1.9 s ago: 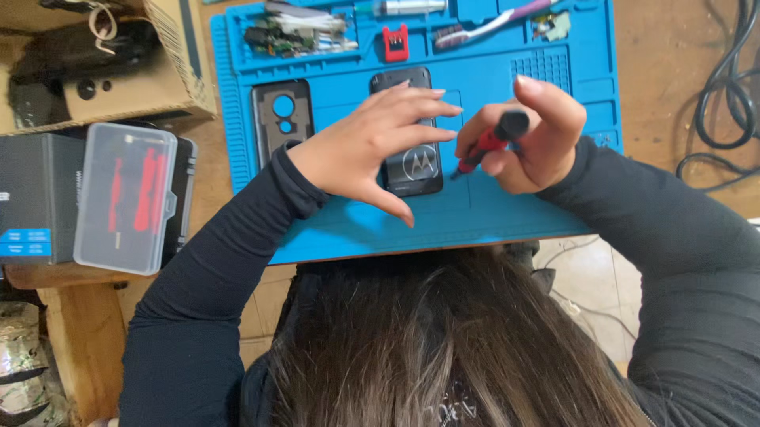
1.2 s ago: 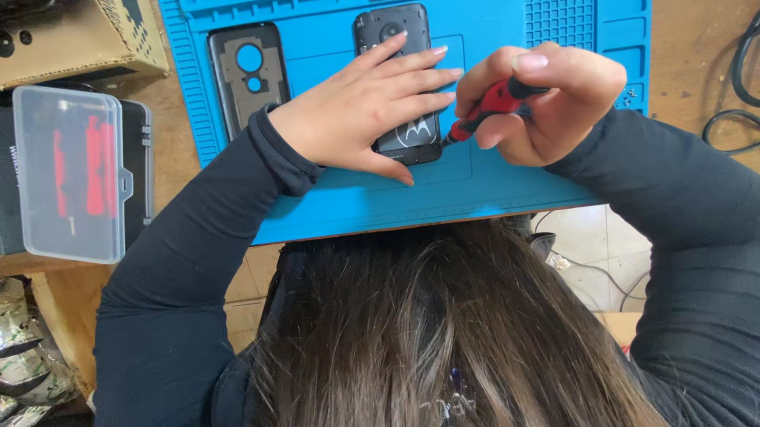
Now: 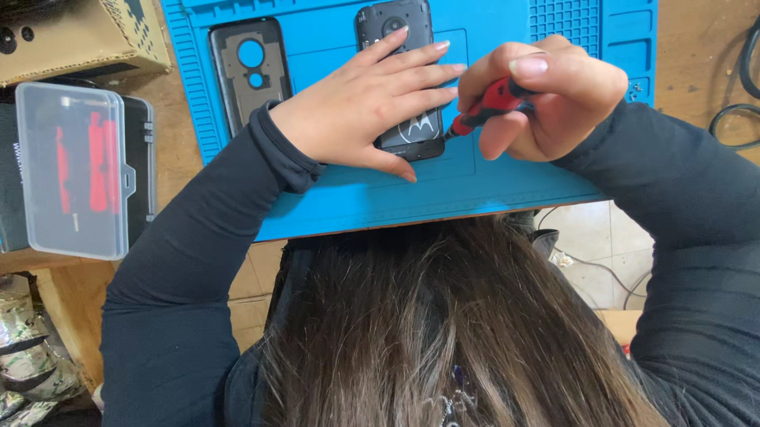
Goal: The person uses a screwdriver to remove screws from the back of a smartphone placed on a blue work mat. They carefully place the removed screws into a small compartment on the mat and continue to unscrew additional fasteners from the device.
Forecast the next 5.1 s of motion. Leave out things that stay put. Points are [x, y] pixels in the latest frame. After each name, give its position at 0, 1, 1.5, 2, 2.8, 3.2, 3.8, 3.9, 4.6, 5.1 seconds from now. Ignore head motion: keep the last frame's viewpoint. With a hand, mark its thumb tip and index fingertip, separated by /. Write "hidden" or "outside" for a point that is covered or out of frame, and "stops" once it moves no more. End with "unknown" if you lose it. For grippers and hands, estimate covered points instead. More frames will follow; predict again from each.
red and black screwdriver: [495, 100] [495, 103] [493, 104] [493, 104] [478, 102] [484, 82] [485, 89] [483, 86] [464, 101] [467, 111]
left hand: [415, 185]/[455, 92] [415, 184]/[455, 91] [415, 184]/[454, 93] [416, 184]/[453, 92] [410, 181]/[460, 79] outside outside outside [488, 90]/[491, 59] [471, 142]/[484, 85]
right hand: [486, 136]/[514, 65] [487, 138]/[514, 71] [487, 138]/[510, 74] [485, 133]/[508, 73] [452, 126]/[476, 70] [452, 110]/[478, 41] [455, 113]/[485, 41] [454, 112]/[484, 40] [436, 125]/[497, 12] [469, 105]/[422, 64]

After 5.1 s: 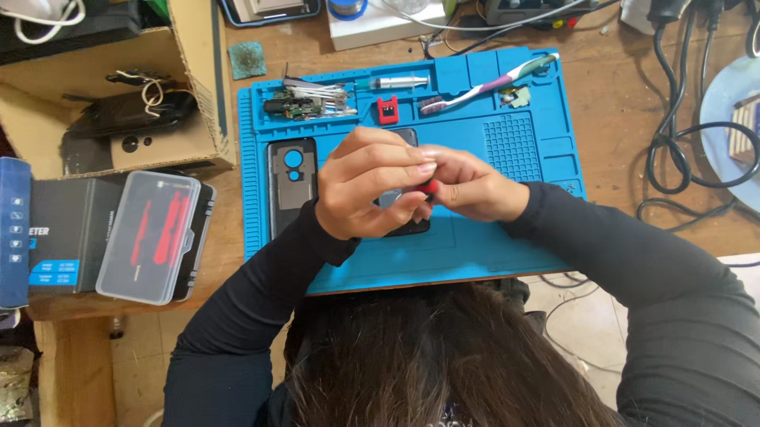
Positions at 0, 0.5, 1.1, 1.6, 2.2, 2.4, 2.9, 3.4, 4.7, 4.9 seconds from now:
left hand: [424, 199]/[431, 171] [421, 173]/[431, 150] [422, 174]/[433, 156] [419, 178]/[428, 153] [416, 179]/[426, 157] [418, 184]/[422, 163] [424, 198]/[433, 178] [417, 183]/[430, 173] [427, 190]/[447, 181] [428, 186]/[444, 176]
right hand: [436, 189]/[405, 164] [449, 174]/[411, 173] [439, 179]/[420, 187] [425, 178]/[414, 164] [430, 180]/[411, 190] [423, 213]/[431, 179] [440, 188]/[432, 164] [434, 188]/[417, 203] [439, 198]/[418, 205] [437, 229]/[415, 188]

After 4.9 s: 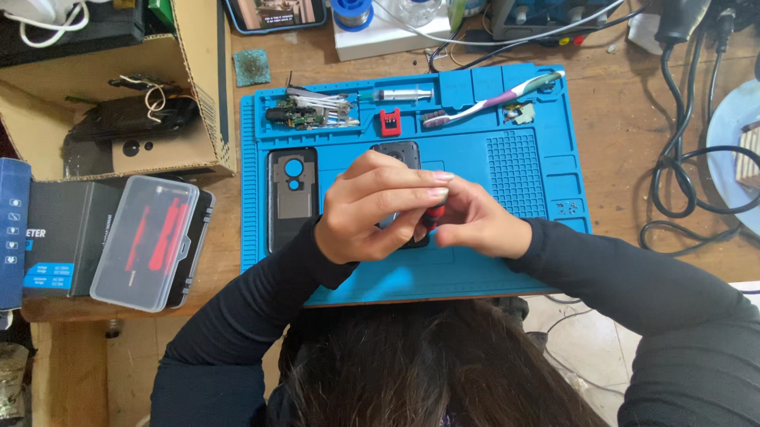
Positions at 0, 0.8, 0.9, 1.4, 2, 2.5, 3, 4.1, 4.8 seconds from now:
red and black screwdriver: [433, 213] [426, 209] [429, 207] [429, 211] [444, 185] [478, 158] [506, 141] [464, 177] [447, 189]
left hand: [427, 204]/[444, 195] [421, 206]/[432, 187] [417, 190]/[430, 186] [420, 199]/[429, 187] [412, 210]/[396, 148] [421, 235]/[430, 203] [431, 189]/[428, 187] [379, 150]/[385, 129] [436, 205]/[447, 159]
right hand: [435, 245]/[415, 202] [418, 209]/[414, 204] [440, 227]/[418, 195] [428, 243]/[423, 214] [432, 217]/[427, 195] [486, 160]/[477, 147] [495, 156]/[490, 137] [447, 203]/[435, 186] [437, 222]/[434, 227]

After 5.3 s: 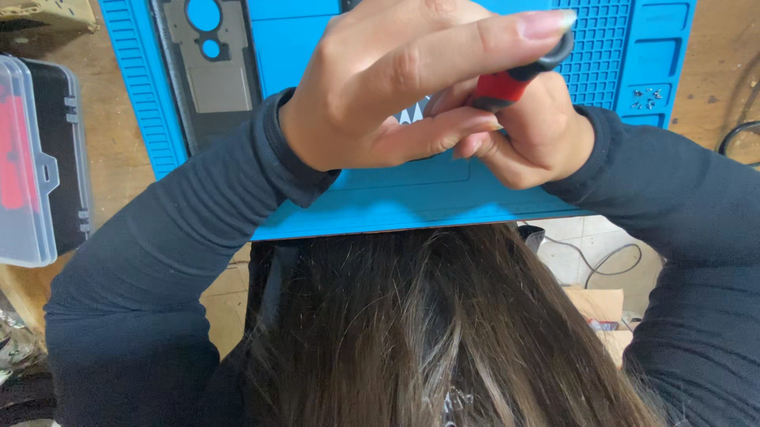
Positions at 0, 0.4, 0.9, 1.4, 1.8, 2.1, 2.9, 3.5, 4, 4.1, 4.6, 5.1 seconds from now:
red and black screwdriver: [498, 90] [495, 91] [492, 101] [493, 123] [472, 121] [460, 108] [478, 155] [489, 153] [475, 145] [478, 143] [492, 147] [483, 143]
left hand: [486, 130]/[534, 39] [487, 131]/[529, 39] [487, 131]/[531, 59] [486, 209]/[496, 123] [440, 238]/[497, 90] [433, 215]/[478, 64] [429, 287]/[497, 121] [436, 296]/[512, 123] [452, 218]/[513, 126] [463, 212]/[517, 124] [500, 184]/[545, 120] [466, 152]/[521, 115]
right hand: [464, 147]/[444, 108] [462, 145]/[443, 106] [460, 136]/[459, 115] [451, 160]/[457, 132] [472, 141]/[466, 95] [465, 140]/[443, 121] [471, 190]/[483, 124] [467, 180]/[481, 113] [468, 131]/[444, 86] [467, 122]/[441, 79] [474, 124]/[466, 144] [497, 140]/[446, 92]

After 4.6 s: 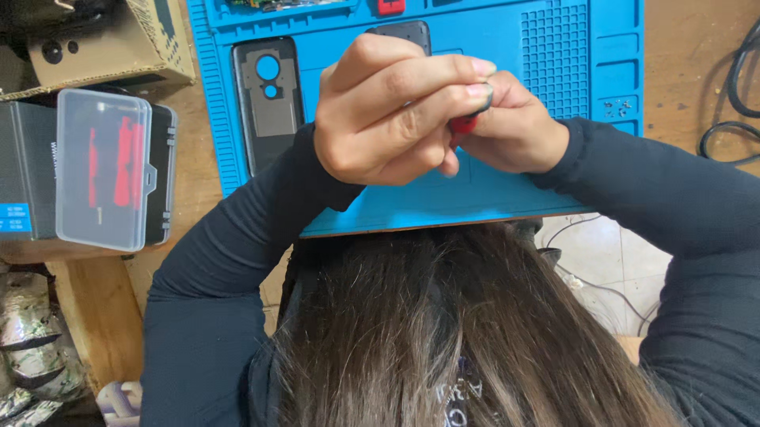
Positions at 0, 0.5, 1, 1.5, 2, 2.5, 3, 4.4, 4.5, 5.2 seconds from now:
red and black screwdriver: [463, 123] [454, 118] [452, 133] [459, 132] [461, 136] [455, 131] [450, 122] [451, 132] [453, 132] [448, 127]
left hand: [452, 121]/[477, 83] [431, 107]/[463, 82] [429, 121]/[469, 95] [446, 126]/[471, 99] [445, 129]/[473, 101] [443, 118]/[462, 96] [428, 105]/[458, 85] [426, 118]/[458, 94] [426, 119]/[460, 97] [422, 111]/[455, 90]
right hand: [458, 121]/[455, 138] [469, 122]/[435, 99] [465, 147]/[460, 105] [442, 129]/[436, 119] [442, 130]/[439, 136] [451, 146]/[444, 132] [441, 156]/[440, 149] [440, 147]/[432, 148] [453, 156]/[438, 143] [448, 131]/[444, 147]

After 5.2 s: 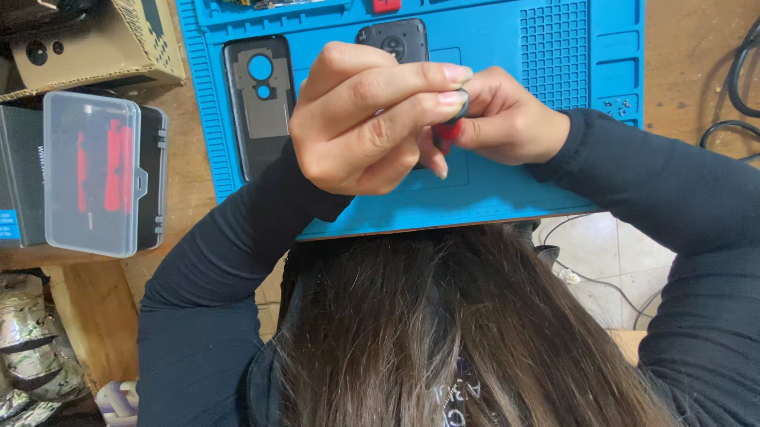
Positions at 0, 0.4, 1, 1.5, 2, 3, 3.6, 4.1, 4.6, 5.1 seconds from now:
red and black screwdriver: [446, 130] [443, 122] [454, 127] [442, 117] [440, 112] [456, 58] [529, 2] outside outside outside
left hand: [419, 116]/[454, 95] [417, 98]/[449, 81] [451, 126]/[463, 94] [402, 93]/[442, 79] [403, 91]/[440, 72] [361, 36]/[413, 8] [445, 105]/[440, 90] [426, 67]/[416, 77] outside outside
right hand: [446, 134]/[443, 149] [448, 131]/[431, 122] [447, 128]/[454, 150] [448, 124]/[423, 105] [448, 120]/[421, 95] [444, 111]/[445, 67] outside outside outside outside

